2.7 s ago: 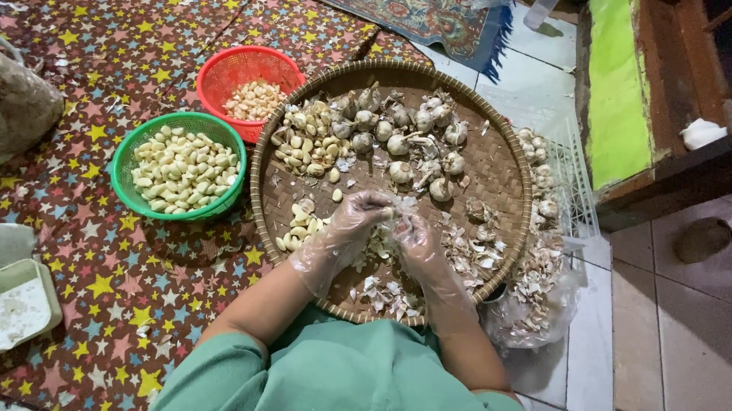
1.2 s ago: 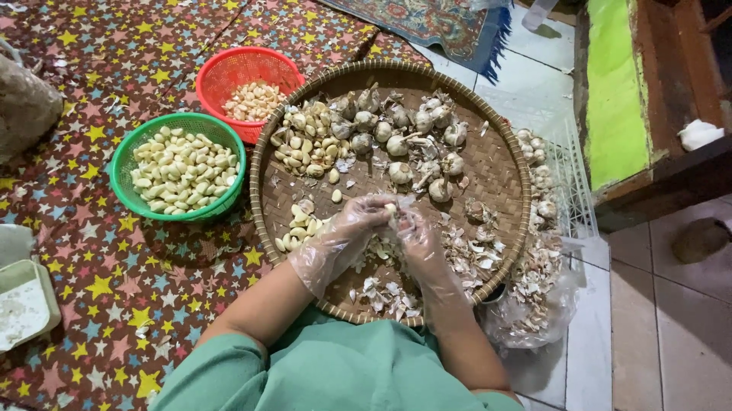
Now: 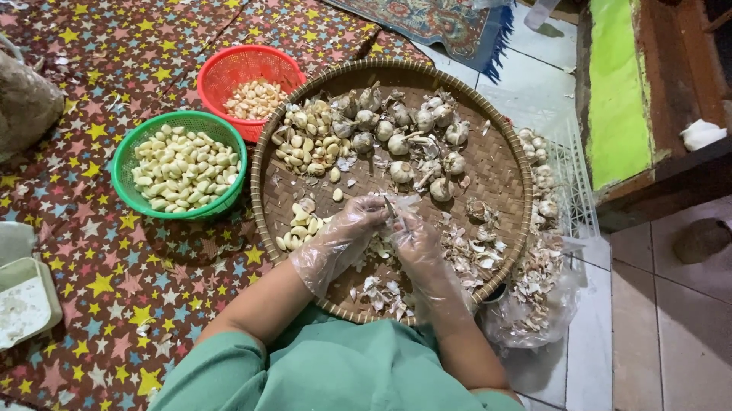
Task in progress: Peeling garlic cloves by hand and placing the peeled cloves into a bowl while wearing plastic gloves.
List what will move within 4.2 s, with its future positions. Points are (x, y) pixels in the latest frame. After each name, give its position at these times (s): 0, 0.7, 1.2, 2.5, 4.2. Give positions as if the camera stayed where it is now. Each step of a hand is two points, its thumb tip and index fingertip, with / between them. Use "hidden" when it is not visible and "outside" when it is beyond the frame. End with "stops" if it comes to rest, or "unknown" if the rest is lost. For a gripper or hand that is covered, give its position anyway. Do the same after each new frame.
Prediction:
small knife with dark handle: (393, 213) (411, 217) (402, 215) (397, 218) (433, 236)
left hand: (399, 211)/(398, 200) (397, 212)/(393, 196) (399, 212)/(393, 195) (396, 214)/(399, 198) (376, 270)/(384, 255)
right hand: (390, 222)/(390, 210) (416, 217)/(409, 214) (404, 225)/(401, 208) (393, 230)/(394, 219) (447, 195)/(439, 195)

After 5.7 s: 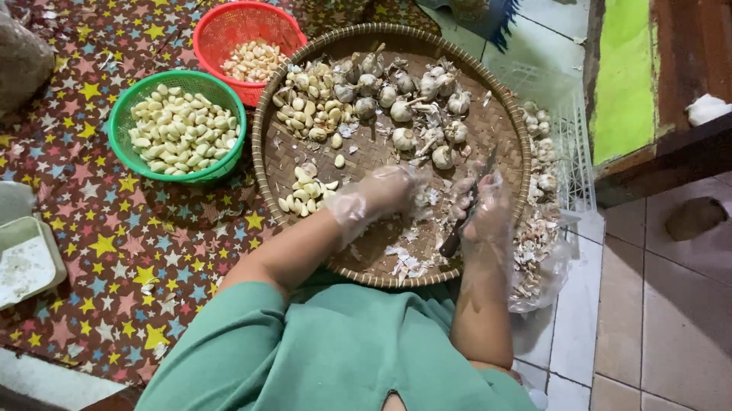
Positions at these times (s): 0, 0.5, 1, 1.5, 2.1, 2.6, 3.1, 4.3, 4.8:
small knife with dark handle: (469, 208) (470, 213) (481, 209) (484, 209) (494, 212) (364, 182) (380, 207) stops
bunch of loose garlic skins: (421, 201) (426, 215) (426, 215) (443, 226) (458, 212) (459, 207) (459, 207) (459, 207) (443, 219)
left hand: (427, 181)/(421, 202) (357, 205)/(359, 208) (371, 237)/(373, 227) (421, 231)/(437, 212) (424, 225)/(444, 185) (360, 185)/(348, 145) (367, 183)/(355, 138) (362, 188)/(355, 143) (364, 193)/(352, 145)
right hand: (498, 167)/(480, 166) (488, 175)/(479, 172) (502, 179)/(487, 173) (504, 186)/(492, 177) (519, 183)/(503, 176) (368, 181)/(364, 175) (480, 166)/(474, 163) (489, 165)/(491, 156) (460, 183)/(426, 158)

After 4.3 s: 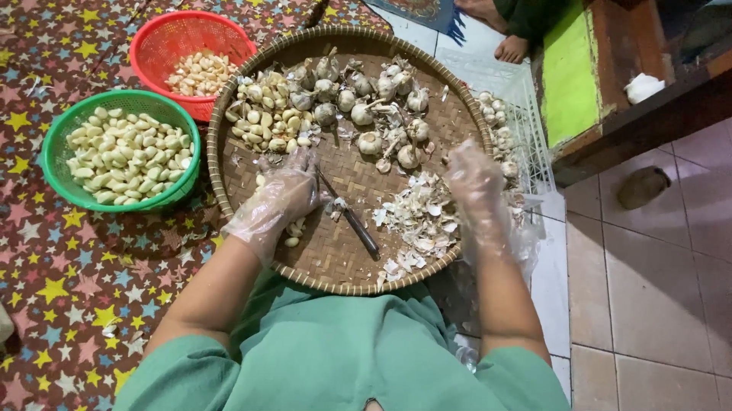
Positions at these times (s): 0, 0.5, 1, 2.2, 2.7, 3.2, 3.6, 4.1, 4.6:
clear plastic bag of garlic skins: (522, 240) (522, 240) (522, 240) (522, 240) (522, 240) (493, 274) (493, 266) (478, 273) (489, 272)
bunch of loose garlic skins: (423, 213) (411, 223) (417, 224) (469, 200) (506, 225) (500, 233) (503, 226) (500, 250) (500, 250)
right hand: (451, 164)/(451, 156) (424, 185)/(389, 164) (420, 233)/(418, 213) (475, 168)/(459, 167) (515, 216)/(514, 200) (506, 249)/(501, 230) (482, 253)/(481, 243) (518, 231)/(510, 220) (533, 247)/(539, 217)

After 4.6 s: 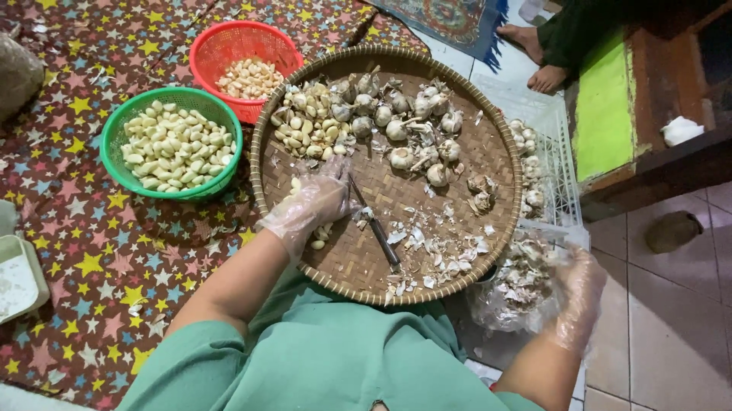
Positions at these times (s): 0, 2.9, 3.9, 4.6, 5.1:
whole garlic bulb: (400, 159) (400, 159) (400, 159) (398, 172) (409, 187)
clear plastic bag of garlic skins: (520, 283) (537, 288) (535, 290) (554, 298) (554, 298)
left hand: (362, 206)/(349, 162) (353, 200)/(351, 162) (357, 202)/(348, 170) (398, 186)/(401, 194) (408, 178)/(420, 173)
right hand: (557, 272)/(566, 242) (503, 280)/(507, 286) (531, 281)/(531, 264) (428, 254)/(430, 235) (431, 209)/(434, 182)

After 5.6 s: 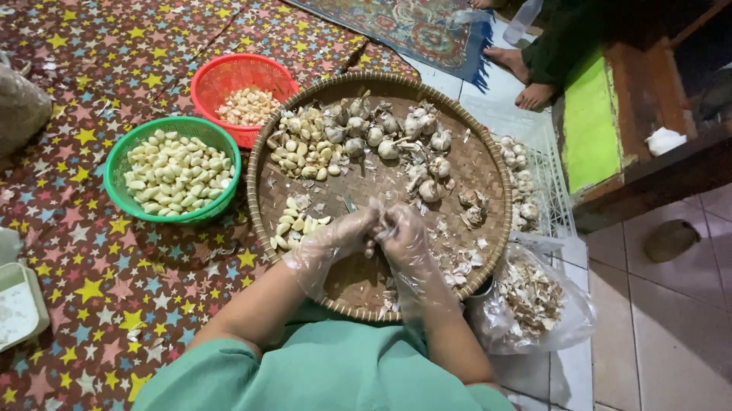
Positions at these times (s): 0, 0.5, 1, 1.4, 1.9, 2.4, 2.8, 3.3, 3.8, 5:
whole garlic bulb: (382, 223) (377, 228) (375, 237) (383, 240) (385, 233) (388, 229) (386, 227) (391, 225) (394, 216) (386, 215)
left hand: (380, 195)/(383, 222) (382, 196)/(393, 216) (381, 210)/(390, 222) (398, 245)/(403, 214) (393, 211)/(399, 215) (395, 217)/(389, 204) (390, 212)/(387, 208) (398, 212)/(398, 214) (384, 187)/(389, 202) (396, 214)/(397, 199)
right hand: (368, 225)/(382, 220) (369, 224)/(375, 218) (372, 241)/(376, 242) (378, 245)/(384, 218) (389, 231)/(385, 230) (388, 227)/(387, 233) (393, 216)/(391, 225) (382, 229)/(379, 232) (419, 208)/(419, 215) (377, 218)/(387, 204)

